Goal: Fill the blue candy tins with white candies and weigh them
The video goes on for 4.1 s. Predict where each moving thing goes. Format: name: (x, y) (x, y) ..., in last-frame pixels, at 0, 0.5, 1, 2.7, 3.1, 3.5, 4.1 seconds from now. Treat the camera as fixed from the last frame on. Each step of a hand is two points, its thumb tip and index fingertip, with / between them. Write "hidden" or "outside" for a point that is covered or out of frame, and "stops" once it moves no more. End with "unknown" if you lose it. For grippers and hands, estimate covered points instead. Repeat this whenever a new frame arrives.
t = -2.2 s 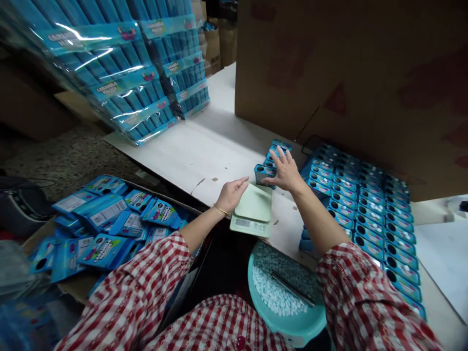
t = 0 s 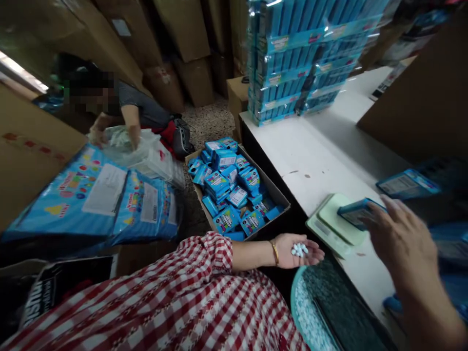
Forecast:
blue candy tin: (397, 227) (367, 213) stops
left hand: (306, 236)/(316, 245) (302, 247)/(316, 255) (311, 247)/(323, 253) (306, 233)/(323, 243) (308, 239)/(328, 256) (311, 245)/(324, 254) (299, 246)/(311, 258)

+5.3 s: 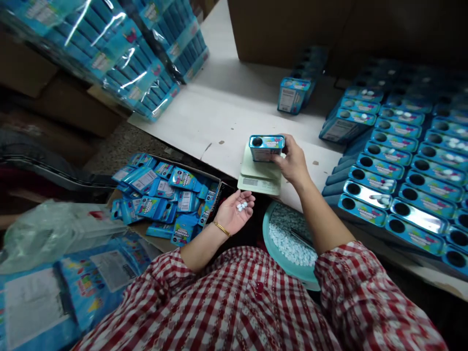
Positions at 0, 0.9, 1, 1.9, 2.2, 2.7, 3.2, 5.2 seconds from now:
blue candy tin: (266, 148) (251, 169) (258, 162) (264, 153) (264, 153) (264, 153) (260, 154) (279, 101)
handful of white candies: (242, 206) (237, 181) (236, 182) hidden hidden hidden (242, 226) hidden
left hand: (240, 191)/(249, 193) (233, 171)/(239, 167) (232, 171)/(238, 166) (248, 224)/(253, 212) (247, 239)/(256, 221) (246, 233)/(253, 216) (247, 220)/(251, 214) (238, 208)/(253, 210)
right hand: (270, 152)/(274, 135) (267, 173)/(255, 160) (270, 168)/(264, 154) (245, 231)/(237, 219) (243, 241)/(242, 236) (239, 235)/(238, 233) (266, 164)/(259, 145) (243, 234)/(234, 224)

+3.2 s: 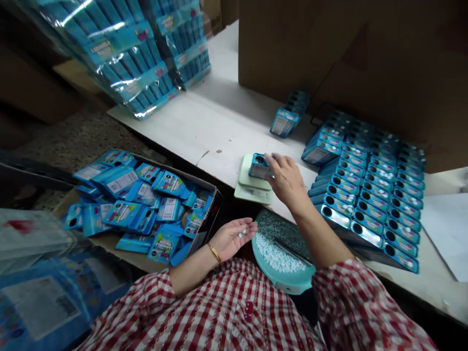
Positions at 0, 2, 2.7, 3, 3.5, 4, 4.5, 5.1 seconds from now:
blue candy tin: (262, 167) (279, 126) stops
blue candy tin: hidden (262, 168) (262, 168) (258, 168) (261, 167) (277, 136) stops
blue candy tin: hidden hidden hidden hidden hidden hidden (306, 154) (259, 172)
handful of white candies: (242, 232) hidden (236, 220) (236, 214) (235, 207) (229, 210) (232, 222) (234, 233)
left hand: (247, 227)/(250, 221) (236, 215)/(251, 218) (238, 208)/(245, 210) (237, 203)/(244, 204) (236, 195)/(242, 196) (232, 200)/(237, 200) (236, 209)/(241, 210) (235, 213)/(245, 214)
right hand: (269, 175)/(264, 159) (242, 240)/(233, 231) (273, 186)/(278, 169) (262, 165)/(258, 163) (265, 167)/(265, 152) (301, 133)/(298, 130) (311, 151)/(310, 150) (241, 222)/(237, 215)

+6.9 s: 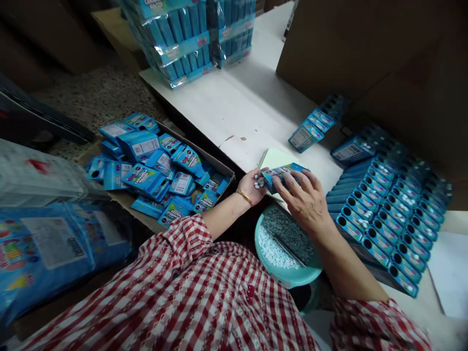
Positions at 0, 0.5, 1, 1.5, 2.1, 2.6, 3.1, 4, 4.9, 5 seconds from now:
blue candy tin: (284, 177) (292, 182) (289, 163) (288, 166) (288, 166) (288, 166) (290, 163) (304, 143) stops
blue candy tin: hidden hidden hidden hidden hidden hidden hidden (340, 228) (288, 163) (288, 163)
handful of white candies: (259, 180) (262, 184) (248, 184) (248, 208) (250, 224) (251, 216) (246, 201) (245, 210) (246, 217) (246, 219)
left hand: (261, 170)/(268, 168) (266, 174)/(270, 172) (249, 173)/(256, 172) (250, 197)/(259, 197) (254, 211)/(263, 212) (256, 203)/(262, 204) (250, 189)/(254, 191) (250, 199)/(253, 201) (252, 201)/(262, 202) (253, 204)/(263, 206)
right hand: (284, 190)/(272, 179) (289, 194)/(278, 183) (294, 171)/(303, 162) (278, 207)/(281, 193) (258, 228)/(252, 222) (272, 210)/(272, 197) (295, 166)/(302, 156) (339, 230)/(340, 225) (254, 219)/(250, 206) (253, 224)/(247, 214)

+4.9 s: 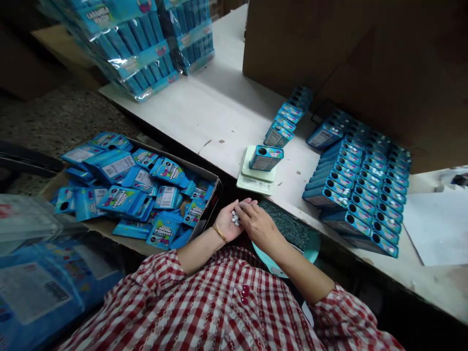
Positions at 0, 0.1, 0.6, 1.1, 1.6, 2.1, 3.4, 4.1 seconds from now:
blue candy tin: (266, 158) (266, 158) (266, 158) (266, 158) (266, 158) (267, 158) (277, 138) (277, 138)
blue candy tin: hidden hidden hidden hidden hidden hidden (307, 262) (266, 162)
handful of white candies: (235, 217) (237, 220) (240, 222) (242, 207) (235, 204) (234, 215) (280, 251) (239, 247)
left hand: (239, 201)/(249, 200) (241, 204)/(250, 203) (245, 209)/(246, 209) (247, 195)/(251, 193) (237, 193)/(242, 191) (235, 203)/(240, 204) (282, 239)/(287, 244) (245, 234)/(246, 241)
right hand: (243, 218)/(237, 207) (243, 223)/(236, 215) (246, 221)/(241, 216) (252, 203)/(244, 200) (255, 183)/(250, 183) (272, 170)/(284, 151) (314, 275)/(316, 260) (272, 167)/(278, 155)

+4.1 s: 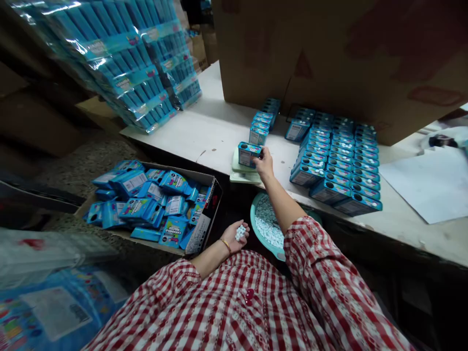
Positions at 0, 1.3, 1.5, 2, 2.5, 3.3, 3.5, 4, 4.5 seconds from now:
blue candy tin: (249, 155) (249, 154) (249, 154) (249, 154) (249, 154) (249, 154) (249, 154) (276, 137) (254, 135)
handful of white candies: (241, 232) hidden hidden hidden hidden (248, 206) (245, 207) (240, 206) (238, 204)
left hand: (244, 221)/(245, 225) (298, 262)/(288, 265) (296, 265)/(287, 267) (295, 236)/(287, 240) (267, 197)/(266, 210) (250, 200)/(252, 202) (247, 197)/(248, 199) (243, 196)/(242, 199) (240, 194)/(240, 198)

